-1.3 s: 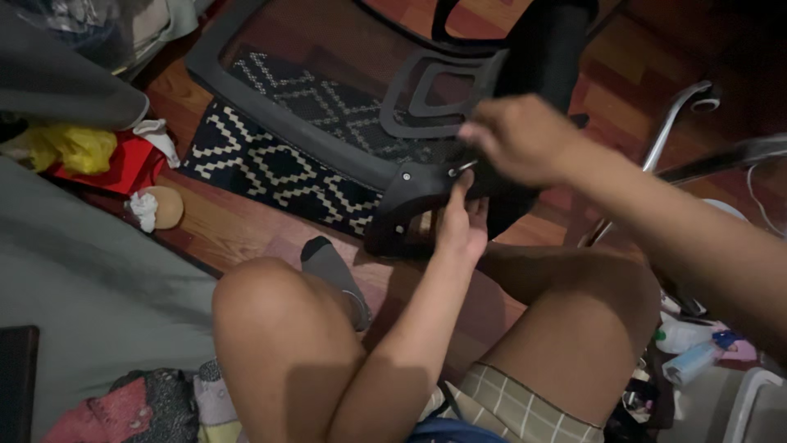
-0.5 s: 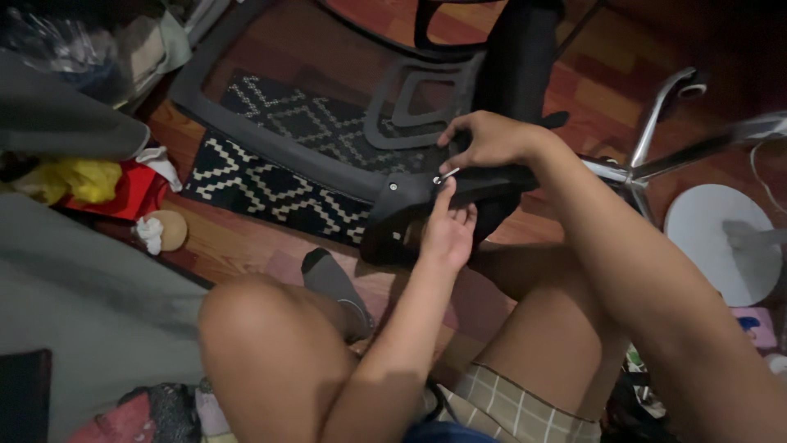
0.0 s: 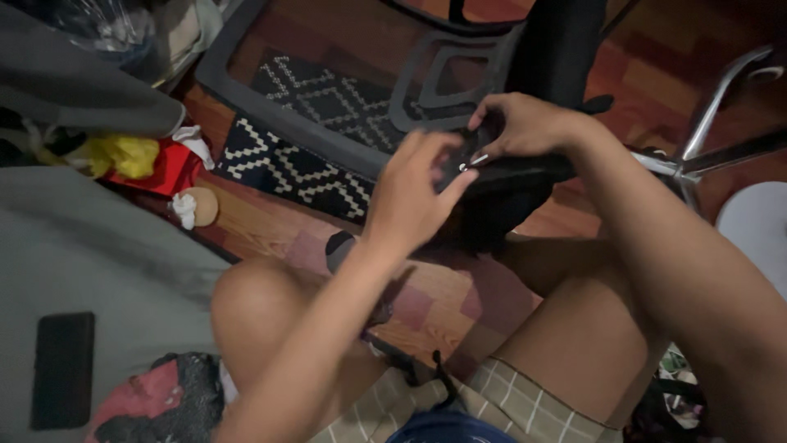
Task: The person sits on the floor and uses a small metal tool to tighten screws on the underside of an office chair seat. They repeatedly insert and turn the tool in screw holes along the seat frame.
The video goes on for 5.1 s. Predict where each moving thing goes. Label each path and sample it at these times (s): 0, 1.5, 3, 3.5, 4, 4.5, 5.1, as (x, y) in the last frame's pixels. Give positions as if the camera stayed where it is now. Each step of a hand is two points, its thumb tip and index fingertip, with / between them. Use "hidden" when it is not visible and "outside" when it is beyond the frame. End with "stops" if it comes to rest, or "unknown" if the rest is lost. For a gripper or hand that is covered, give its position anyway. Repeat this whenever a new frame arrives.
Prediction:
small metal hex key: (477, 161) hidden hidden (472, 175) (469, 174) (466, 174) hidden
black mesh office chair: (502, 71) (516, 73) stops
left hand: (463, 180)/(449, 153) (457, 177)/(451, 180) (477, 173)/(470, 156) (471, 165)/(463, 183) (453, 179)/(450, 169) (467, 191)/(460, 154) (470, 160)/(451, 186)

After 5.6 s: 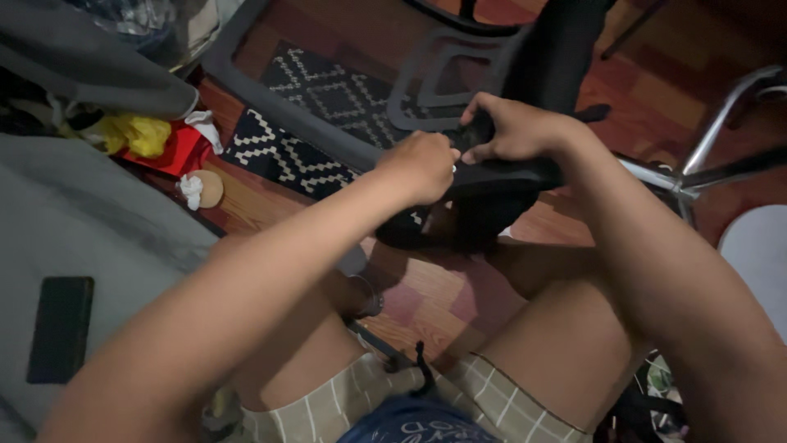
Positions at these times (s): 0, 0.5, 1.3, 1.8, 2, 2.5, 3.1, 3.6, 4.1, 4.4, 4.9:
left hand: (452, 157)/(441, 162) (451, 167)/(455, 163) (452, 171)/(448, 173) (456, 162)/(429, 173) (460, 154)/(430, 164) (452, 165)/(447, 167) (474, 159)/(441, 189) (437, 189)/(435, 173) (444, 152)/(427, 140) (451, 168)/(440, 154) (450, 168)/(437, 155)
right hand: (467, 164)/(466, 120) (471, 163)/(469, 131) stops

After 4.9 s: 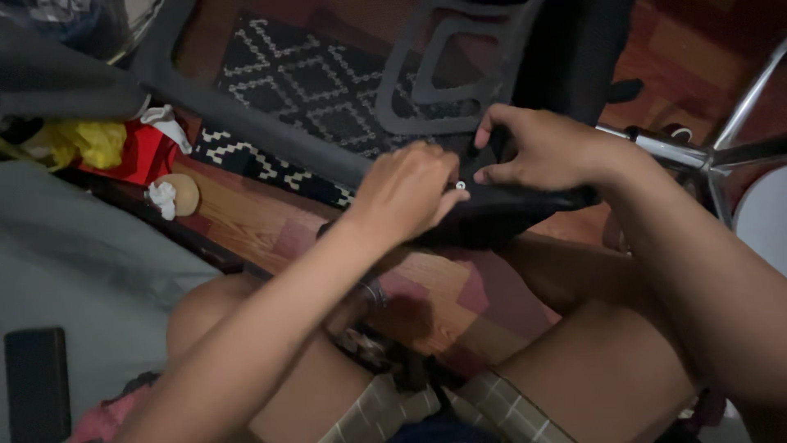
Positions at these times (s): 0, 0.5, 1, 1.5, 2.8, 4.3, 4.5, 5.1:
small metal hex key: (455, 176) (461, 182) (469, 173) (457, 185) hidden (465, 194) (462, 193) hidden
black mesh office chair: (513, 64) (514, 67) (518, 73) (514, 76) (528, 70) stops
left hand: (461, 192)/(445, 176) (459, 188)/(454, 177) (451, 164)/(462, 159) (448, 184)/(442, 179) (461, 196)/(460, 191) (457, 190)/(458, 186) (452, 192)/(453, 188) (443, 197)/(455, 191)

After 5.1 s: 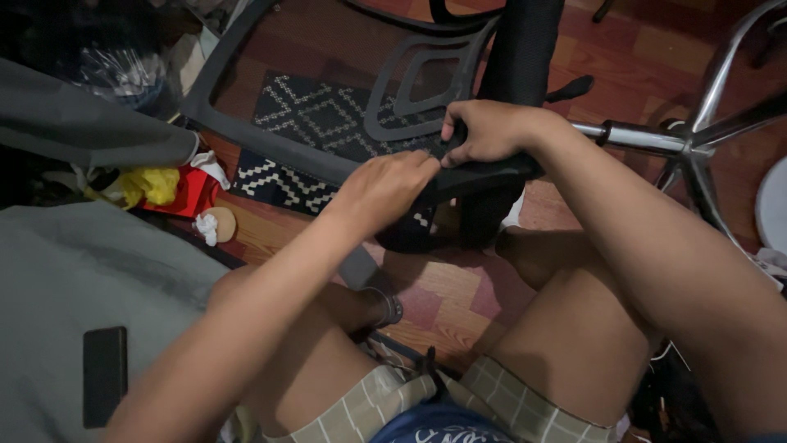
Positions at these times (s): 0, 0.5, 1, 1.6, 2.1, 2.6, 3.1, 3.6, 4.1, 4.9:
left hand: (417, 176)/(426, 171) (434, 168)/(426, 160) (434, 149)/(415, 163) (426, 169)/(423, 175) (461, 185)/(429, 180) (425, 190)/(416, 181) (441, 185)/(427, 171) (433, 176)/(427, 189) (429, 186)/(420, 188) (443, 178)/(431, 168)

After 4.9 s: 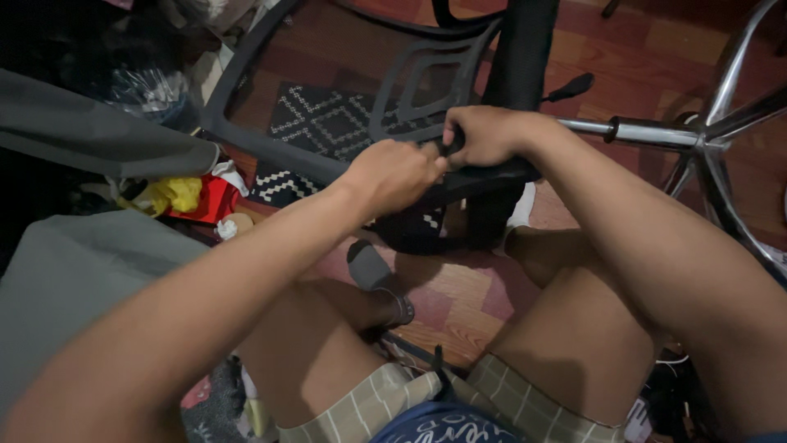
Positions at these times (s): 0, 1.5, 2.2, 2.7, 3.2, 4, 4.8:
small metal hex key: hidden hidden hidden hidden (435, 166) (424, 166) (424, 151)
black mesh office chair: (476, 73) (467, 71) (468, 74) (474, 74) (472, 71) (453, 76) (454, 78)
left hand: (440, 173)/(430, 164) (432, 184)/(429, 191) (438, 182)/(437, 175) (442, 183)/(438, 175) (438, 173)/(430, 166) stops

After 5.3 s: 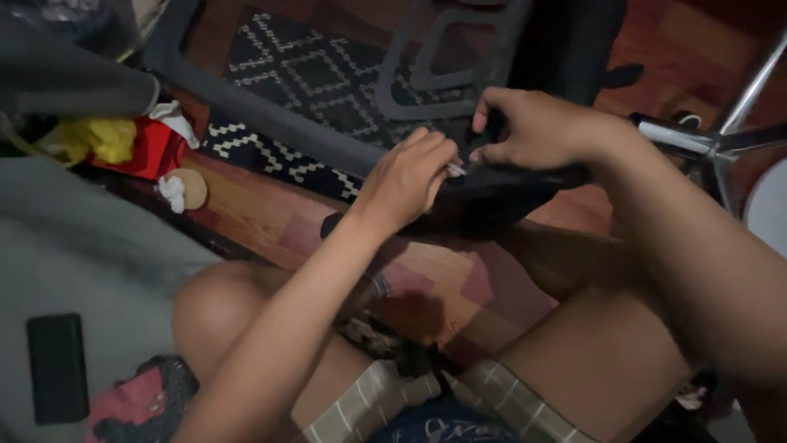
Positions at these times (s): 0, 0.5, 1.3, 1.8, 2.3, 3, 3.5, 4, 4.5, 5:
small metal hex key: (456, 169) (464, 170) (361, 165) (357, 176) (388, 170) (443, 170) (447, 177) stops
black mesh office chair: (507, 54) (517, 54) (510, 48) (492, 44) (481, 45) (482, 58) (491, 65) (496, 65) (499, 71) (502, 71)
left hand: (446, 169)/(446, 161) (449, 167)/(453, 161) (373, 162)/(398, 171) (373, 172)/(391, 181) (382, 174)/(386, 169) (454, 194)/(442, 168) (455, 195)/(444, 178) (456, 195)/(444, 181) (455, 193)/(443, 182) (457, 209)/(446, 177)
right hand: (479, 161)/(485, 127) (480, 164)/(486, 129) (481, 169)/(478, 132) (469, 175)/(471, 154) (459, 190)/(455, 156) (485, 147)/(498, 121) (473, 115)/(474, 128) (477, 115)/(474, 126) (473, 121)/(487, 130) (477, 131)/(500, 137)

